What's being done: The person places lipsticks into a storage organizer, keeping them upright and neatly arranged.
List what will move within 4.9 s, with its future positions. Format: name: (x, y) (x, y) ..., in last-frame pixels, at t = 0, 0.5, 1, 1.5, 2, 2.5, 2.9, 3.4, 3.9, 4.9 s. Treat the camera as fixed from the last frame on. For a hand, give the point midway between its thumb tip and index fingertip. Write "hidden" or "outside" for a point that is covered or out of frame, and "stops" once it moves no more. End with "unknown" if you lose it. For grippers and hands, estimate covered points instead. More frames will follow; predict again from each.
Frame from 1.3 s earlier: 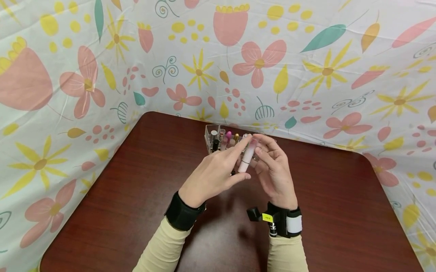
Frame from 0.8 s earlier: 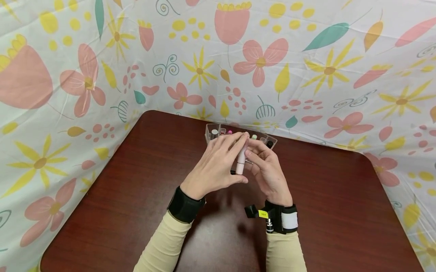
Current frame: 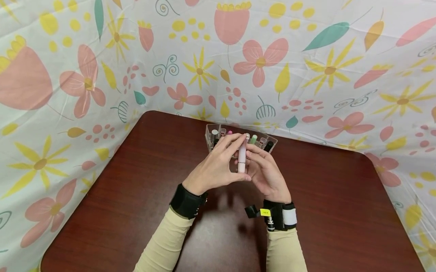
pale pink lipstick tube: (243, 156) (242, 156) (235, 167) (248, 150) (241, 144) stops
black lipstick tube: hidden hidden hidden (228, 177) (228, 177) (228, 177) (228, 177) (228, 177) (228, 177) (238, 160)
left hand: (257, 157) (255, 157) (247, 164) (242, 169) (234, 176) (235, 171) (232, 172) (232, 173) (228, 178) (236, 159)
right hand: (251, 149) (250, 148) (242, 156) (256, 142) (248, 137) (245, 141) (245, 143) (248, 145) (239, 180) (244, 163)

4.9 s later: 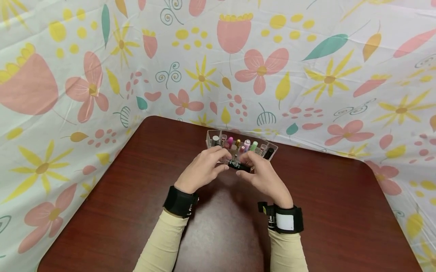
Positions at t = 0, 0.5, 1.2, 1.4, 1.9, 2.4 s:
left hand: (236, 165) (241, 159) (247, 156) stops
right hand: (244, 168) (241, 160) (246, 151) (247, 151) (249, 150) (250, 149)

